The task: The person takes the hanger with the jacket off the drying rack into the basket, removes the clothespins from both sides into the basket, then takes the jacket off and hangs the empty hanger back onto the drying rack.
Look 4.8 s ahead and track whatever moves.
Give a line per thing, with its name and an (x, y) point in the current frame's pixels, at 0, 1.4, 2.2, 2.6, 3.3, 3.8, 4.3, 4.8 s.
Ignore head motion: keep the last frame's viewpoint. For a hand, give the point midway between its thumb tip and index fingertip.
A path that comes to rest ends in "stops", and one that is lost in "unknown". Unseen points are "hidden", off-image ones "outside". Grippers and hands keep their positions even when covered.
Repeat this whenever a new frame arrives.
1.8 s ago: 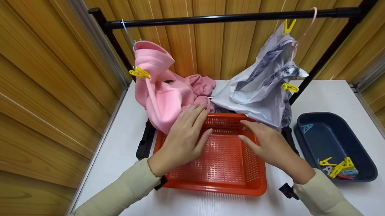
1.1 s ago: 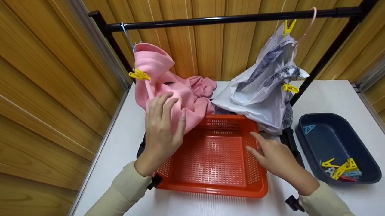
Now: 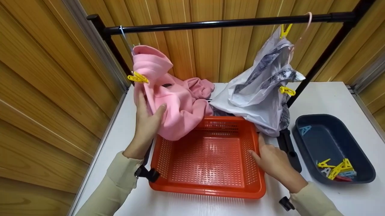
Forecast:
pink zip jacket: (168, 98) (168, 94) (166, 89) (168, 90) (172, 93) (174, 97) (177, 99) (179, 101)
light blue hanger: (128, 43) (132, 47) (134, 38) (140, 39) (159, 48) (162, 54) (168, 58) (178, 70)
blue clothespin: hidden hidden (152, 15) (159, 10) (175, 14) (178, 16) (184, 19) (195, 27)
yellow clothespin: (138, 78) (134, 79) (132, 72) (134, 75) (145, 85) (146, 91) (150, 96) (157, 104)
left hand: (155, 94) (155, 101) (151, 94) (152, 98) (157, 104) (160, 108) (160, 111) (164, 117)

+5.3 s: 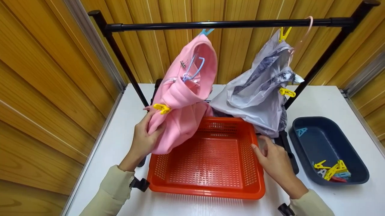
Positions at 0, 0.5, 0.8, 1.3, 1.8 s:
pink zip jacket: (182, 101) (185, 101) (186, 101) (190, 100) (194, 100)
light blue hanger: (187, 77) (193, 86) (196, 92) (201, 101) (206, 111)
blue clothespin: (206, 32) (215, 34) (220, 36) (227, 40) (237, 45)
yellow clothespin: (162, 109) (166, 114) (168, 119) (172, 126) (174, 134)
left hand: (167, 119) (168, 124) (168, 126) (168, 130) (169, 134)
right hand: (259, 144) (254, 141) (255, 131) (261, 113) (262, 100)

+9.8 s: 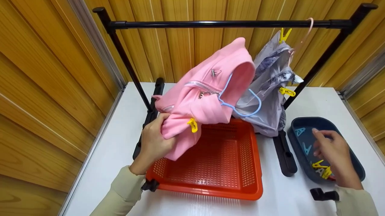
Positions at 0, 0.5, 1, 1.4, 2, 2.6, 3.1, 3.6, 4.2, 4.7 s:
pink zip jacket: (202, 94) (203, 92) (205, 91) (206, 91) (208, 90) stops
light blue hanger: (224, 104) (226, 100) (230, 97) (232, 96) (236, 95) (240, 95) (243, 97) stops
yellow clothespin: (193, 125) (196, 123) (201, 121) (204, 120) (210, 119) (215, 120) (219, 121) (219, 121) (219, 122) (219, 124)
left hand: (177, 126) (179, 125) (183, 124) (186, 124) (190, 123) (194, 123) stops
right hand: (319, 134) (304, 127) (285, 125) (269, 129) (251, 131) (238, 131) (229, 132) (227, 133) (230, 135) (231, 138)

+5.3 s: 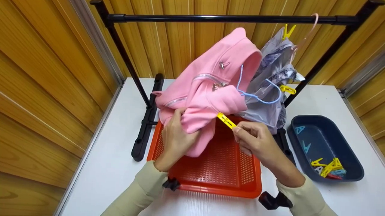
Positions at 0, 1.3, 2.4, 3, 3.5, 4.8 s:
light blue hanger: (244, 94) (240, 92) (236, 88) stops
yellow clothespin: (227, 121) (260, 119) (313, 109) (323, 112) (325, 118) hidden
left hand: (197, 120) (194, 119) (190, 118) stops
right hand: (239, 137) (272, 136) (321, 126) (328, 125) (329, 128) (334, 135)

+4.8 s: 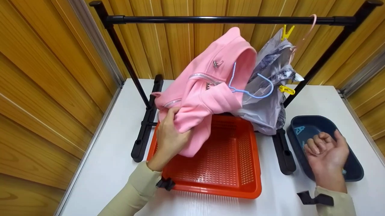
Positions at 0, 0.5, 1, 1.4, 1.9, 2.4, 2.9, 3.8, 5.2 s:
light blue hanger: (236, 90) (236, 91) (236, 91) (236, 91) (236, 92) (236, 93) (239, 97) (241, 98) (244, 98)
left hand: (190, 119) (190, 119) (190, 119) (189, 119) (190, 119) (190, 120) (191, 121) (193, 122) (217, 117)
right hand: (333, 135) (337, 127) (330, 120) (313, 115) (290, 108) (274, 101) (262, 96) (248, 98) (249, 102)

